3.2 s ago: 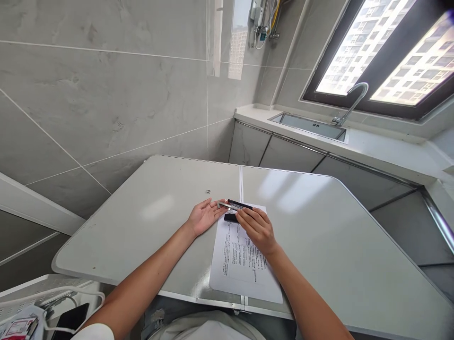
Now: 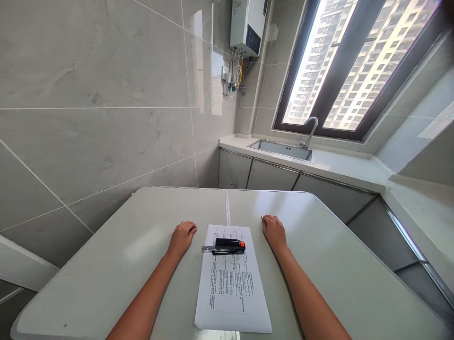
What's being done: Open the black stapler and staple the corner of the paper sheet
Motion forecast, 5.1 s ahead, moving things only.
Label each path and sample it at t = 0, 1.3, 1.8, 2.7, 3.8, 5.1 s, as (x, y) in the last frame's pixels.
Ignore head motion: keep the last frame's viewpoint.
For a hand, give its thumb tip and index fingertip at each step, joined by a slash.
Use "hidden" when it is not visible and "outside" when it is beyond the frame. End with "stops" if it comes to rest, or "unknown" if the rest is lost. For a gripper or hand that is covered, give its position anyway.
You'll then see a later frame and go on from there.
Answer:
black stapler: (229, 246) (227, 248) (227, 249) (239, 244) (257, 236) (256, 244)
printed paper sheet: (231, 276) (231, 276) (231, 276) (231, 276) (226, 264) (213, 248)
left hand: (195, 228)/(198, 229) (209, 248)/(211, 245) (211, 251)/(213, 246) (209, 247)/(213, 248) (226, 259)/(221, 236) (230, 273)/(231, 247)
right hand: (266, 221)/(262, 224) (232, 251)/(230, 245) (232, 251)/(231, 245) (240, 246)/(239, 241) (261, 237)/(257, 231) (256, 245)/(252, 240)

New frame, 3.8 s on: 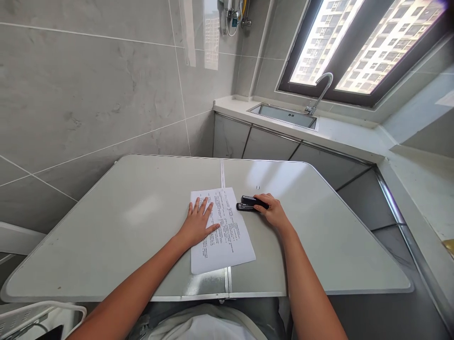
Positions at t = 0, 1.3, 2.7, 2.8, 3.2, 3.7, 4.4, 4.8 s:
black stapler: (250, 203) (249, 210) (244, 205) (244, 206) (242, 204) (242, 201) (239, 202) (238, 202)
printed paper sheet: (219, 230) (206, 216) (227, 264) (227, 263) (223, 255) (221, 252) stops
left hand: (219, 225)/(214, 204) (223, 237)/(224, 213) (217, 233)/(236, 224) (218, 232)/(236, 222) (221, 225)/(234, 210) (226, 223)/(238, 211) stops
right hand: (255, 204)/(252, 198) (250, 211)/(246, 207) (245, 206)/(239, 199) (244, 206)/(237, 198) (243, 204)/(237, 198) (244, 202)/(238, 196) (240, 203)/(235, 197) (239, 203)/(234, 198)

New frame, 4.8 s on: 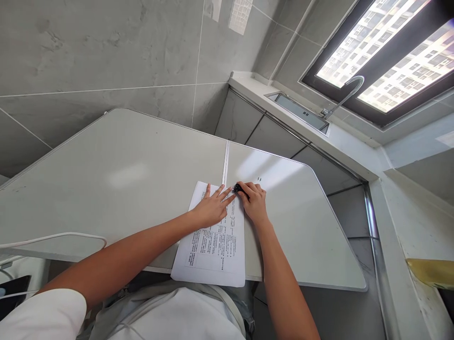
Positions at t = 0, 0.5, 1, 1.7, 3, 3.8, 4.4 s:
black stapler: (238, 189) (237, 191) (244, 191) (209, 208) (183, 196) stops
printed paper sheet: (212, 234) (212, 235) (213, 236) (210, 232) (265, 233) stops
right hand: (241, 190)/(236, 185) (241, 191)/(235, 186) (246, 194)/(245, 184) (218, 214)/(217, 212) (289, 198)/(288, 207) (258, 188)/(257, 185) (241, 185)/(247, 174)

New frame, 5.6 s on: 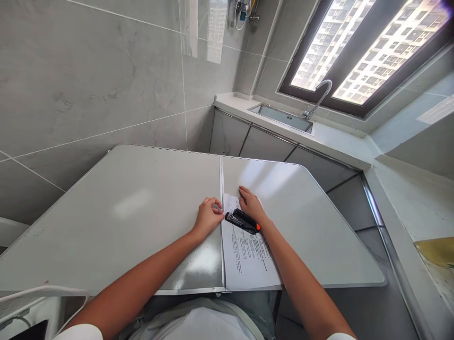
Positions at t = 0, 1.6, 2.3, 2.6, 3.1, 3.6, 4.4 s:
printed paper sheet: (248, 245) (185, 238) (187, 242) stops
left hand: (222, 215)/(221, 209) (166, 209)/(170, 205) (145, 170)/(141, 184) (124, 171)/(127, 184) (146, 174)/(136, 165) (117, 169)/(143, 156) (133, 171)/(144, 166)
right hand: (240, 197)/(235, 189) (199, 206)/(188, 202) (243, 186)/(252, 194) (252, 185)/(261, 194) (260, 182)/(267, 192) (253, 185)/(263, 193) (251, 186)/(261, 194)

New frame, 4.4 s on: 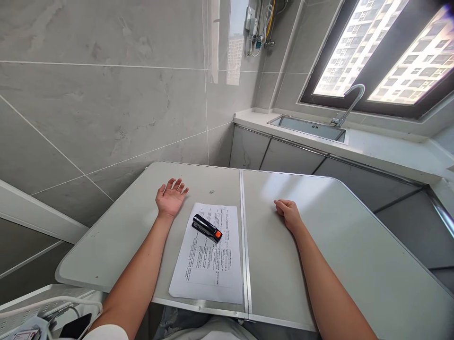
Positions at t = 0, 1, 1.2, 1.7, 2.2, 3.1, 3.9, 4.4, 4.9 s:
black stapler: (207, 229) (207, 229) (207, 229) (207, 229) (205, 235) (217, 244) (239, 237) (237, 227) (239, 222)
printed paper sheet: (210, 252) (210, 252) (210, 252) (210, 252) (210, 252) (222, 269) (242, 261) (241, 255) (241, 255)
left hand: (165, 184)/(173, 180) (168, 183)/(176, 183) (167, 182)/(175, 183) (172, 183)/(176, 185) (177, 184)/(181, 185) (229, 216)/(228, 218) (231, 220)/(238, 215) (224, 230)/(229, 220) (225, 231)/(224, 224)
right hand: (274, 201)/(286, 210) (272, 202)/(285, 210) (273, 203)/(285, 211) (212, 248)/(210, 218) (214, 247)/(207, 232) (224, 255)/(219, 239) (242, 249)/(240, 240) (243, 240)/(244, 234) (247, 233)/(245, 217)

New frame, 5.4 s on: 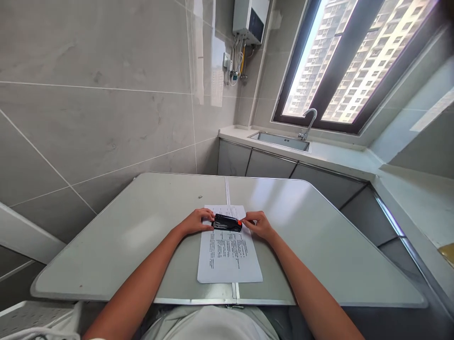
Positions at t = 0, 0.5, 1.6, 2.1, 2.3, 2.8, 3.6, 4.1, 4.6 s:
black stapler: (228, 223) (227, 223) (222, 223) (227, 211) (222, 213) (224, 211) (227, 222) (222, 223) (221, 223)
left hand: (214, 231)/(212, 225) (214, 231)/(214, 224) (213, 231)/(213, 223) (201, 199)/(211, 206) (204, 204)/(215, 211) (204, 206)/(214, 210) (210, 212)/(211, 210) (213, 214)/(213, 208) (212, 218)/(212, 214)
right hand: (243, 220)/(243, 227) (244, 222)/(251, 227) (221, 225)/(220, 220) (231, 215)/(225, 207) (228, 218)/(219, 213) (230, 216)/(219, 213) (225, 223)/(224, 216) (221, 224)/(213, 216) (223, 223)/(214, 220)

